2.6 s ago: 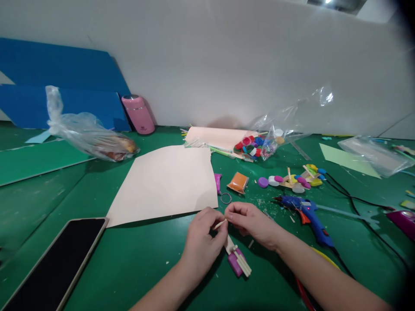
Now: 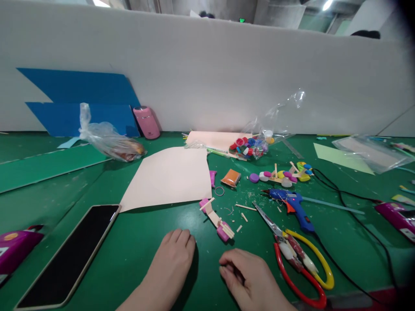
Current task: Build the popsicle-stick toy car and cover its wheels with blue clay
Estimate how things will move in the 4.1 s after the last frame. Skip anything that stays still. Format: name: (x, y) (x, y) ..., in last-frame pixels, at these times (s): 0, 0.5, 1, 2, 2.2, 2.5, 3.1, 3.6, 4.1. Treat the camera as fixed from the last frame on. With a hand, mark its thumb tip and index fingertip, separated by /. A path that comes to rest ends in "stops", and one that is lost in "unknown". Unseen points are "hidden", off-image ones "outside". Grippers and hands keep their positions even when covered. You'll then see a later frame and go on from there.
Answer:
small flat popsicle-stick piece: hidden (195, 243) (189, 246) (196, 244) (206, 245) (214, 240) (219, 241) (224, 242) (204, 224)
left hand: (187, 246)/(192, 248) (190, 245)/(194, 251) (178, 255)/(181, 247) (195, 248)/(198, 252) (204, 247)/(205, 255) (212, 241)/(213, 252) (223, 244)/(225, 246) (225, 243)/(224, 253) (202, 228)/(203, 232)
right hand: (225, 272)/(221, 273) (212, 263)/(205, 262) (194, 244)/(192, 244) (198, 248)/(198, 253) (205, 247)/(206, 250) (220, 238)/(216, 229) (222, 238)/(218, 242) (255, 245)/(250, 253) (305, 270)/(297, 242)

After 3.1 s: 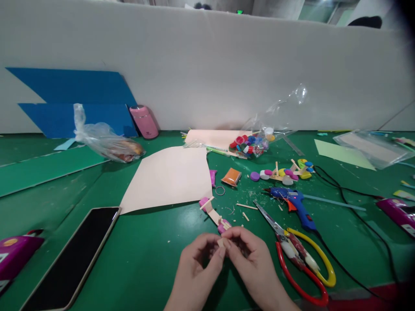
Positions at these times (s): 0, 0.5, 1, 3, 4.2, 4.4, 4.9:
small flat popsicle-stick piece: (221, 243) (226, 244) (205, 226) (235, 218) (238, 219) stops
scissors with red and yellow handles: (289, 244) (289, 244) (289, 243) (262, 262) (264, 264) stops
left hand: (225, 246)/(227, 248) (227, 245)/(226, 255) (203, 231)/(204, 234) (238, 217)/(239, 221) (240, 219)/(241, 223) stops
right hand: (224, 240)/(220, 244) (257, 246)/(252, 254) (307, 269)/(299, 240) (262, 281)/(250, 249) (261, 273)/(249, 249) (265, 249)/(251, 257) (269, 277)/(252, 254)

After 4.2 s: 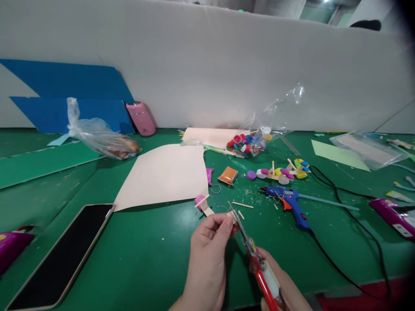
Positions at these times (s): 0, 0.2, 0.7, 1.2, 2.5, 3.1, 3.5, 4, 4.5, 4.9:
small flat popsicle-stick piece: (231, 217) (232, 217) (234, 217) (239, 214) (222, 235) (230, 228) (234, 224) (234, 226) (236, 249) (234, 246)
scissors with red and yellow handles: (256, 262) (258, 262) (259, 261) (263, 258) (278, 228) stops
left hand: (233, 217)/(234, 221) (234, 217)/(235, 221) (235, 216)/(235, 221) (239, 213)/(239, 219) (224, 235)/(223, 245) (215, 229)/(214, 236) (206, 218)/(206, 225) (218, 244)/(221, 254) (240, 259)/(247, 265) (232, 253)/(237, 261)
right hand: (253, 271)/(243, 248) (258, 247)/(245, 255) (261, 275)/(246, 252) (262, 278)/(254, 255) (227, 230)/(224, 226) (253, 215)/(253, 215) (288, 213)/(288, 209) (238, 226)/(237, 226) (239, 252)/(242, 258) (257, 231)/(254, 226)

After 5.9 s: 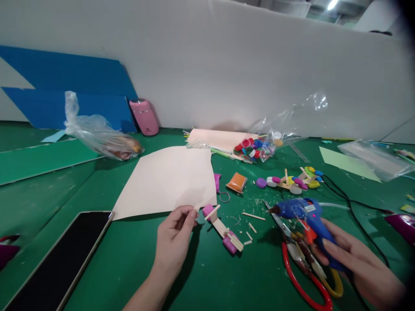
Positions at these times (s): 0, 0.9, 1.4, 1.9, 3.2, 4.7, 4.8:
blue hot glue gun: (306, 216) (258, 219) (257, 217) (257, 216) (262, 222) (257, 216) (258, 217)
right hand: (317, 237)/(305, 221) (263, 245)/(258, 221) (262, 243)/(258, 224) (262, 243)/(257, 221) (266, 251)/(263, 231) (259, 242)/(257, 219) (257, 245)/(257, 222)

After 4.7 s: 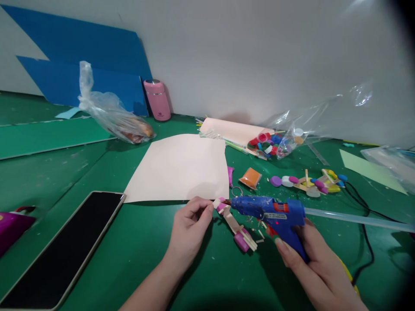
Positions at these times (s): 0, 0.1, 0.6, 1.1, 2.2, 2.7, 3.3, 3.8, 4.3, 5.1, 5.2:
blue hot glue gun: (281, 216) (281, 217) (277, 217) (278, 217) (319, 220) (333, 222) stops
left hand: (215, 207)/(217, 211) (215, 207)/(217, 212) (216, 208)/(220, 213) (216, 207)/(219, 212) (210, 202)/(211, 205) (216, 201)/(215, 210) (216, 200)/(217, 208) (223, 203)/(221, 210) (229, 202)/(228, 211) (219, 214)/(231, 208) (218, 215)/(231, 208)
right hand: (281, 244)/(278, 219) (279, 246)/(278, 222) (276, 248)/(275, 228) (278, 246)/(277, 226) unknown

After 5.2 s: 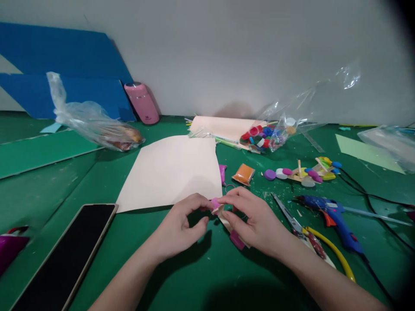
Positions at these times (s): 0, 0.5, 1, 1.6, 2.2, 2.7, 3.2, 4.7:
popsicle-stick toy car with purple wheels: (228, 225) (227, 226) (227, 225) (224, 227) (224, 226) (222, 228) stops
left hand: (208, 218)/(220, 210) (210, 219)/(216, 213) (211, 217)/(216, 216) (210, 214)/(214, 214) (209, 215)/(214, 212) (210, 213)/(214, 215) stops
right hand: (228, 212)/(216, 203) (223, 215)/(211, 212) (222, 212)/(213, 210) (220, 211)/(211, 210) (223, 211)/(212, 211) (222, 212)/(211, 211) (220, 214)/(210, 211) (221, 218)/(209, 212)

